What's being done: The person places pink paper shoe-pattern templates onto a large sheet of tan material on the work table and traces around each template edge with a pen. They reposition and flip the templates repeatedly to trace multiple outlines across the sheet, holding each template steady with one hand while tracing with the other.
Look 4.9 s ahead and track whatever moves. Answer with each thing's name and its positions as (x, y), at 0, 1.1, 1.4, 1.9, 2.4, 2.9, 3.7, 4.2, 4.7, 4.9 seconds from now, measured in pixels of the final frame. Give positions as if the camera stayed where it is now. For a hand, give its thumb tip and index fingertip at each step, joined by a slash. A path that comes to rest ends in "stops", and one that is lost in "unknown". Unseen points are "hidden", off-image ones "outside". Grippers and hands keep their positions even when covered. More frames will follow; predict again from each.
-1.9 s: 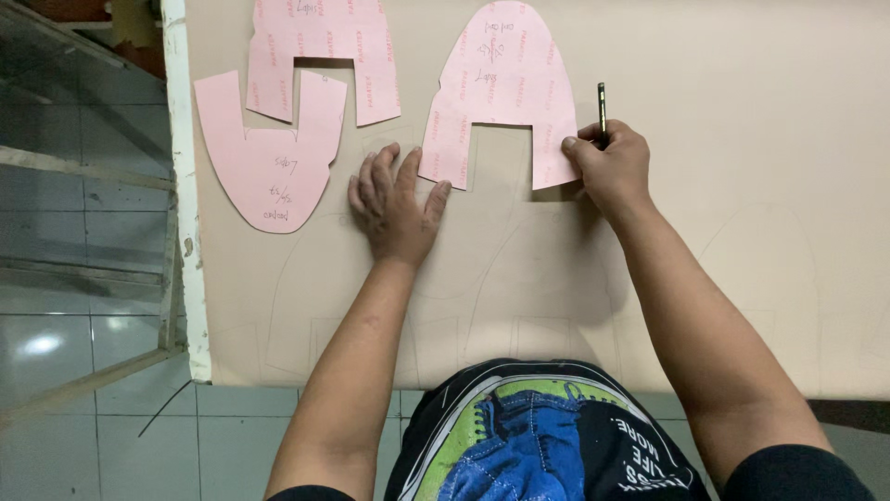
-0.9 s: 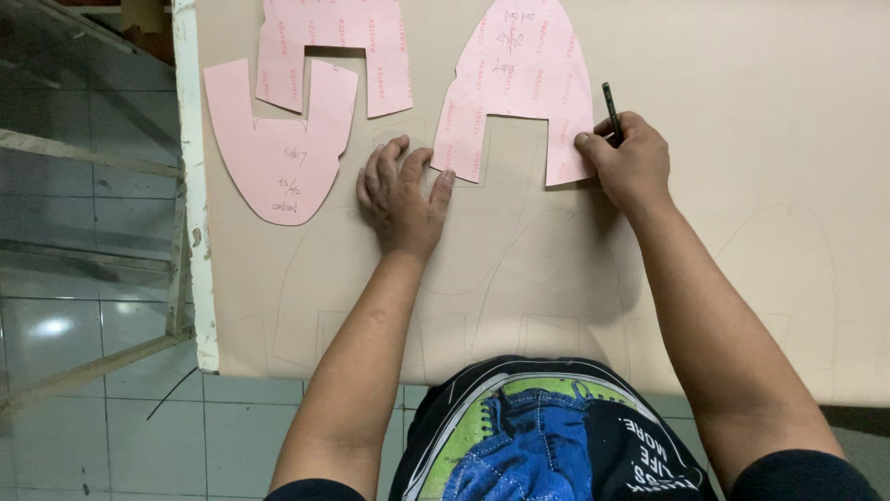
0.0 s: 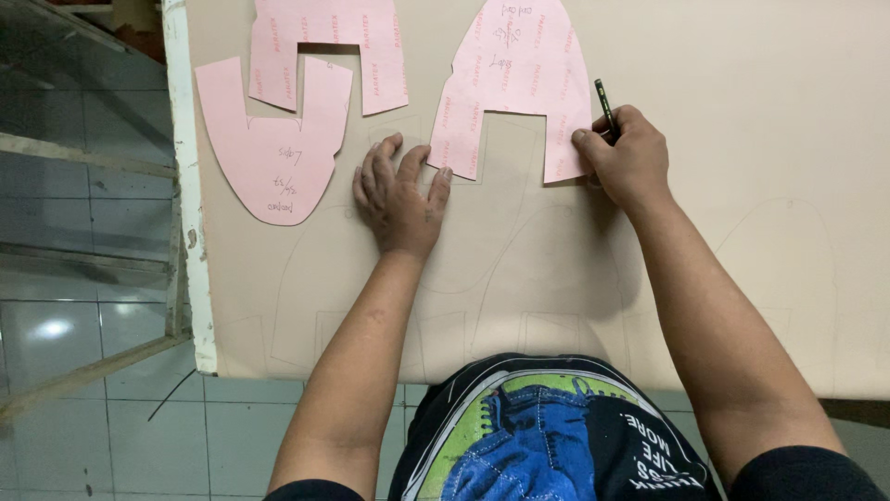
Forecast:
dark green pen: (608, 109) (600, 116) (600, 117) (602, 119) (600, 123) (598, 124) (600, 127) stops
right hand: (577, 134)/(596, 139) (577, 138)/(596, 146) (576, 139)/(595, 146) (577, 139)/(597, 147) (574, 143)/(597, 152) (574, 146)/(595, 154) (577, 149)/(596, 158) stops

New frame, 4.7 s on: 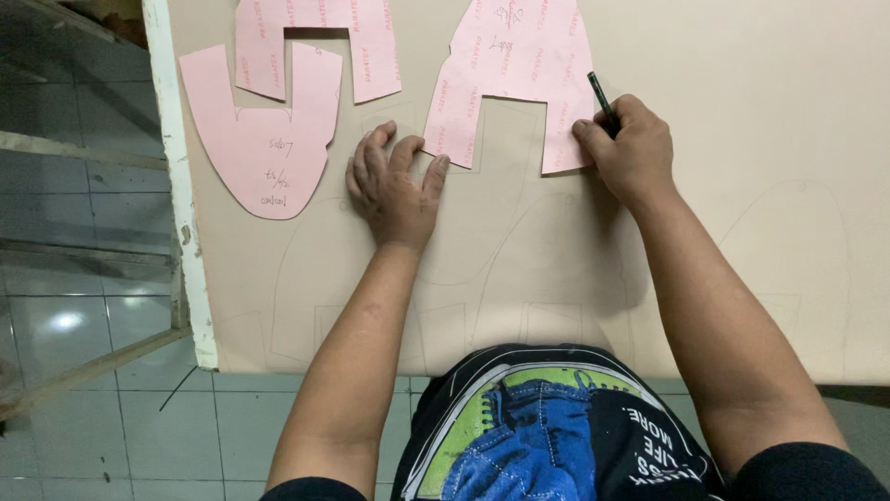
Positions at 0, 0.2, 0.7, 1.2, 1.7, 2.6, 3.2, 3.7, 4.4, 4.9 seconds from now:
dark green pen: (604, 102) (606, 101) (603, 102) (605, 101) (602, 104) (552, 64) (411, 104) outside outside (645, 170)
left hand: (449, 161)/(421, 148) (449, 161)/(423, 149) (446, 162)/(419, 150) (445, 165)/(420, 152) (444, 165)/(419, 152) (539, 165)/(499, 100) (540, 153)/(505, 104) (534, 162)/(507, 92) (535, 159)/(522, 57) (549, 158)/(521, 63)
right hand: (578, 124)/(600, 132) (580, 126)/(600, 133) (579, 125)/(597, 135) (576, 124)/(597, 134) (575, 129)/(598, 138) (535, 70)/(540, 69) (399, 114)/(412, 114) outside outside (621, 167)/(628, 165)

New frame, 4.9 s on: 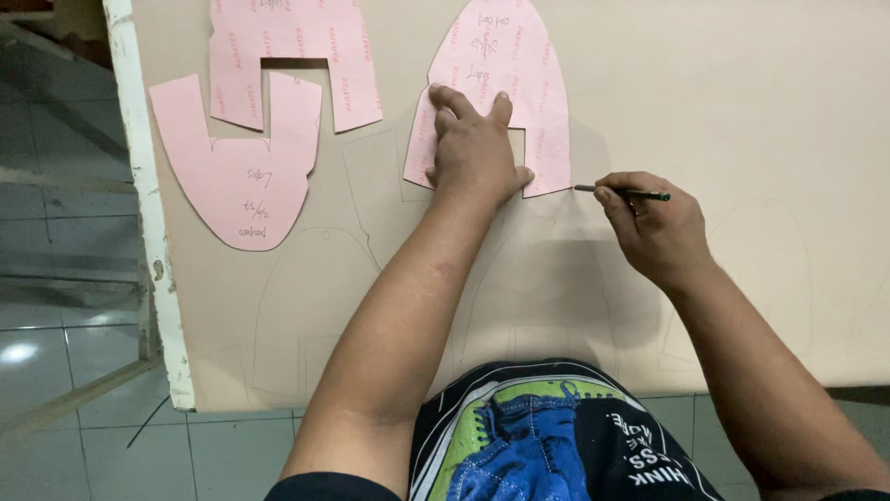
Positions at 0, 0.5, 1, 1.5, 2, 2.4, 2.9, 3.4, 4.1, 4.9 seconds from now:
pink paper shoe template: (494, 90) (498, 93) (497, 93) (493, 91) (490, 95) (488, 95) (491, 94) (492, 103) (706, 258) (679, 239)
dark green pen: (622, 192) (576, 207) (562, 174) (530, 118) (488, 195) (485, 207) (453, 198) (624, 237) (791, 313) (753, 245)
left hand: (529, 180)/(498, 89) (526, 180)/(497, 96) (464, 143)/(484, 99) (434, 140)/(441, 120) (427, 155)/(436, 114) (431, 161)/(436, 112) (437, 153)/(442, 105) (448, 176)/(407, 145) (563, 296)/(571, 269) (618, 274)/(602, 215)
right hand: (599, 190)/(605, 187) (559, 208)/(565, 201) (543, 176)/(549, 179) (506, 121)/(514, 122) (472, 197)/(474, 188) (466, 214)/(466, 203) (440, 203)/(440, 194) (612, 252)/(599, 243) (747, 302)/(752, 295) (722, 269)/(748, 252)

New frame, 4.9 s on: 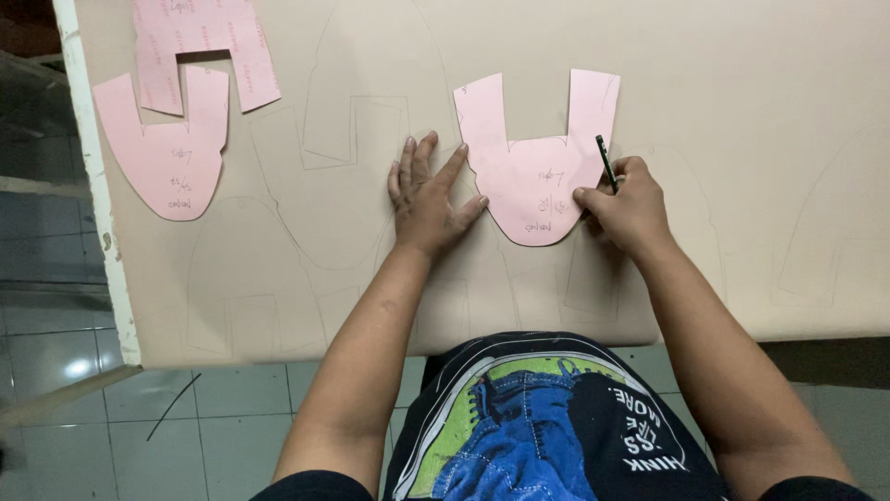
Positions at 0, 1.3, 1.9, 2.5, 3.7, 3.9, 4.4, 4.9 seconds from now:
dark green pen: (608, 167) (626, 98) (630, 97) (625, 98) (540, 109) (487, 161) (589, 53) (623, 86)
left hand: (484, 205)/(463, 150) (481, 211)/(459, 149) (480, 210)/(462, 149) (482, 209)/(459, 150) (531, 226)/(508, 178) (532, 235)/(519, 208) (513, 245)/(514, 195) (513, 245)/(481, 173)
right hand: (579, 192)/(610, 177) (604, 152)/(620, 79) (608, 151)/(622, 77) (601, 150)/(615, 74) (525, 129)/(530, 125) (476, 174)/(483, 172) (588, 92)/(594, 70) (603, 129)/(617, 76)

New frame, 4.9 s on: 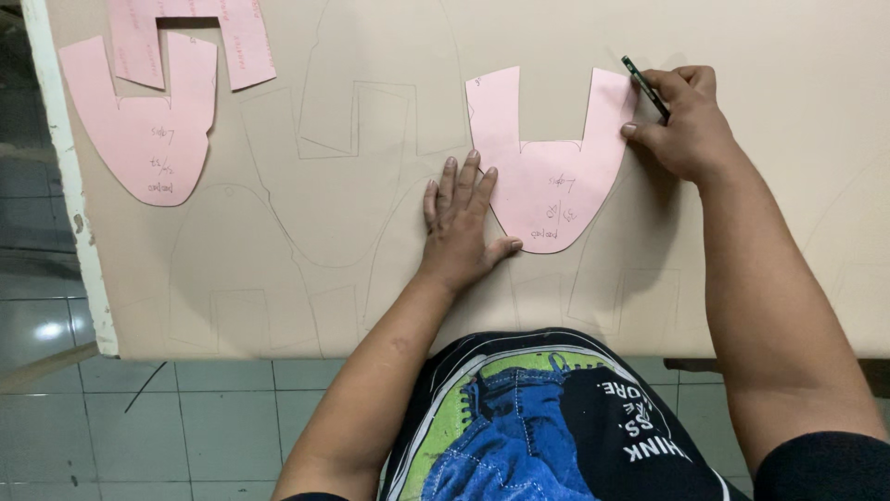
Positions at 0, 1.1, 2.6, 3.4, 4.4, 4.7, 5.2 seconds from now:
dark green pen: (647, 89) (497, 166) (471, 112) (490, 47) (589, 118) (618, 86) (634, 45)
left hand: (519, 249)/(490, 172) (528, 254)/(522, 223) (531, 203)/(512, 173) (524, 203)/(524, 190) (515, 206)/(508, 166) (528, 199)/(557, 157) (529, 196)/(558, 159)
right hand: (622, 133)/(640, 77) (481, 181)/(495, 182) (458, 124)/(472, 123) (472, 51)/(481, 52) (572, 121)/(578, 123) (599, 87)/(609, 90) (614, 45)/(617, 45)

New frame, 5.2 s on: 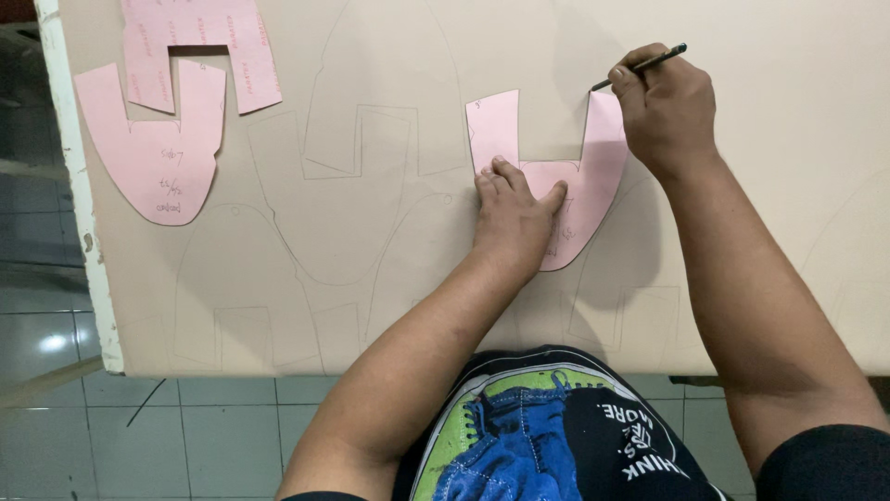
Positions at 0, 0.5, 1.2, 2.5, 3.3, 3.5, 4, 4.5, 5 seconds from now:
pink paper shoe template: (548, 191) (547, 189) (547, 191) (597, 199) (635, 63) (627, 52) (630, 48) (626, 50) (621, 52)
dark green pen: (638, 68) (691, 87) (592, 289) (773, 125) (760, 115) (739, 94) (731, 93) (725, 94) (720, 96)
left hand: (534, 217)/(562, 180) (526, 221)/(559, 179) (512, 251)/(525, 182) (516, 244)/(467, 173) (538, 179)/(519, 137) (540, 164)/(527, 134) (539, 149)/(524, 136) (533, 142)/(509, 130) (530, 143)/(517, 133)
right hand: (618, 68)/(621, 69) (671, 87)/(670, 95) (575, 284)/(585, 279) (720, 118)/(739, 110) (708, 142)/(718, 131) (700, 121)/(708, 111) (692, 122)/(702, 120) (689, 124)/(699, 123) (684, 124)/(695, 126)

